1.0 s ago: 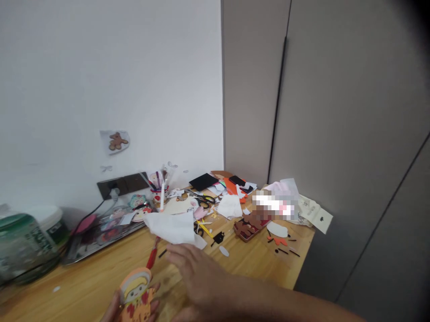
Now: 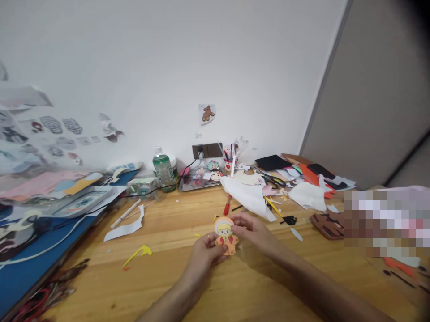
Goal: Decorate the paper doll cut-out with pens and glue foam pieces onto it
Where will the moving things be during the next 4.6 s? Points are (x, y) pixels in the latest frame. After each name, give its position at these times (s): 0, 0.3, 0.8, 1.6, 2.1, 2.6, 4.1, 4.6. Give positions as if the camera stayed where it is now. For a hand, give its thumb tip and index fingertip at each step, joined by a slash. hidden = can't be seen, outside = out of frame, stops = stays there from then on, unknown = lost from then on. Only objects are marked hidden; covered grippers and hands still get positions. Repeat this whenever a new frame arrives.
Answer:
orange paper doll cut-out: (225, 236) (228, 239) (228, 244) (227, 249) stops
left hand: (232, 246)/(229, 237) (226, 234)/(227, 234) (225, 235)/(225, 236) (227, 243)/(223, 236) unknown
right hand: (231, 228)/(227, 221) (230, 229)/(229, 231) (232, 226)/(231, 231) (231, 232)/(231, 230) (233, 233)/(230, 233) (234, 223)/(232, 232) (233, 226)/(236, 233) (232, 228)/(235, 235)

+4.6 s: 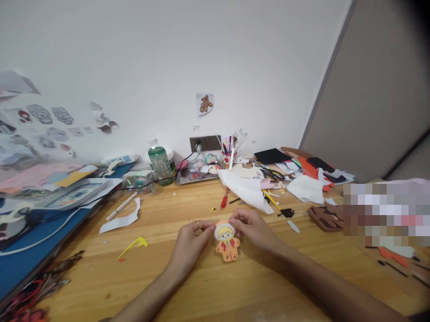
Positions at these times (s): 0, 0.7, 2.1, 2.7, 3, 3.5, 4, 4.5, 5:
left hand: (214, 226)/(217, 228) (207, 223)/(207, 229) (216, 226)/(216, 228) (217, 226)/(214, 233) (216, 227)/(214, 233) (213, 228)/(211, 238) (211, 225)/(209, 233) (207, 216)/(206, 222) (226, 235)/(222, 230)

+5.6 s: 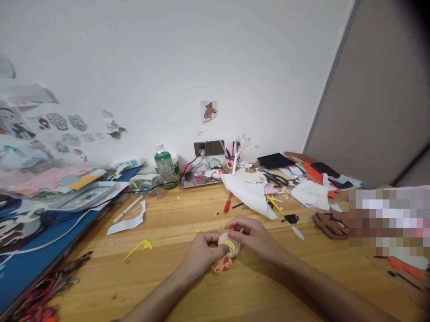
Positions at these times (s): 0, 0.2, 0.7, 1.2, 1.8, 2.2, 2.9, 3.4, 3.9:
left hand: (230, 248)/(232, 250) (232, 251)/(234, 258) (229, 246)/(231, 253) (226, 247)/(227, 252) (225, 251)/(224, 255) (224, 246)/(224, 252) (223, 240)/(221, 246) (222, 246)/(220, 256) (221, 245)/(221, 250)
right hand: (228, 233)/(225, 231) (227, 237)/(227, 238) (237, 227)/(238, 235) (233, 233)/(228, 236) (231, 235)/(234, 239) (231, 231)/(234, 238) (239, 222)/(242, 234) (231, 235)/(229, 237) (230, 234)/(233, 242)

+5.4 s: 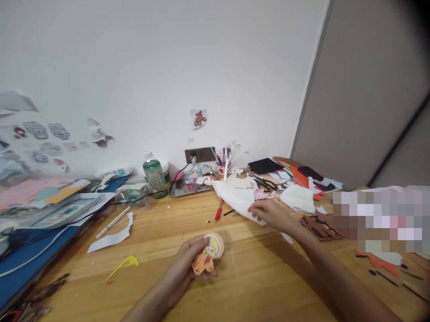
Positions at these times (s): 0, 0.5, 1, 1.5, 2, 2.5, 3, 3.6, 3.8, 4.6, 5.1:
orange paper doll cut-out: (208, 253) (208, 255) (208, 256) (208, 252) (206, 250) (202, 245) (203, 247) (203, 250) (203, 250) (207, 252) (204, 249)
large white paper sheet: (239, 199) (238, 194) (248, 167) (248, 176) stops
yellow pen-like craft tool: (265, 210) (265, 210) (265, 210) (261, 203) (257, 194) (241, 210) (218, 232) (216, 235) (215, 235) (225, 219) (217, 233)
left hand: (211, 238)/(216, 246) (212, 237)/(216, 249) (213, 239)/(217, 252) (217, 243)/(216, 248) (215, 245)/(211, 239) (212, 242)/(210, 235) (212, 242)/(210, 239) (214, 245)/(213, 243) (213, 244)/(213, 244) (217, 248)/(214, 254) (214, 246)/(214, 244)
right hand: (253, 209)/(250, 212) (254, 195)/(253, 181) (267, 175)/(266, 168) (260, 202)/(262, 202) (255, 194)/(254, 191) (225, 229)/(219, 223) (229, 232)/(220, 229) (227, 237)/(219, 229) (227, 239)/(220, 231) (230, 221)/(223, 218) (228, 234)/(221, 232)

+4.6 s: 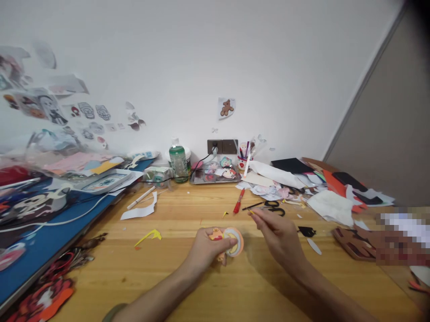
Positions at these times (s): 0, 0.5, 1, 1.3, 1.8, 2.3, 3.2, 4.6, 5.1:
orange paper doll cut-out: (228, 243) (226, 240) (224, 232) (223, 229) (229, 244) (228, 238) (224, 247) (228, 239) (230, 236)
yellow pen-like craft tool: (251, 214) (240, 226) (250, 216) (244, 225) (245, 225) (246, 226) (241, 236) (244, 229) (241, 230)
left hand: (239, 241)/(235, 246) (237, 239)/(235, 237) (226, 224)/(229, 229) (225, 223)/(228, 218) (237, 236)/(235, 230) (233, 232)/(229, 230) (233, 240)/(233, 239) (232, 232)/(231, 231) (233, 231)/(228, 232)
right hand: (255, 217)/(248, 213) (253, 230)/(244, 226) (251, 220)/(243, 213) (240, 227)/(234, 228) (237, 227)/(239, 236) (248, 228)/(245, 226) (252, 239)/(245, 235) (247, 230)/(243, 234) (246, 232)/(240, 231)

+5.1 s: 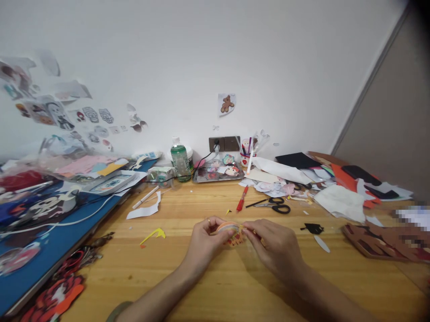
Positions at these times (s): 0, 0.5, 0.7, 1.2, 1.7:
yellow pen-like craft tool: (243, 228) (242, 230) (241, 230) (241, 232) (250, 220)
right hand: (249, 231)/(242, 229) (247, 231)/(241, 232) (246, 233)/(241, 234) (245, 232)/(243, 240) (254, 221)/(251, 225)

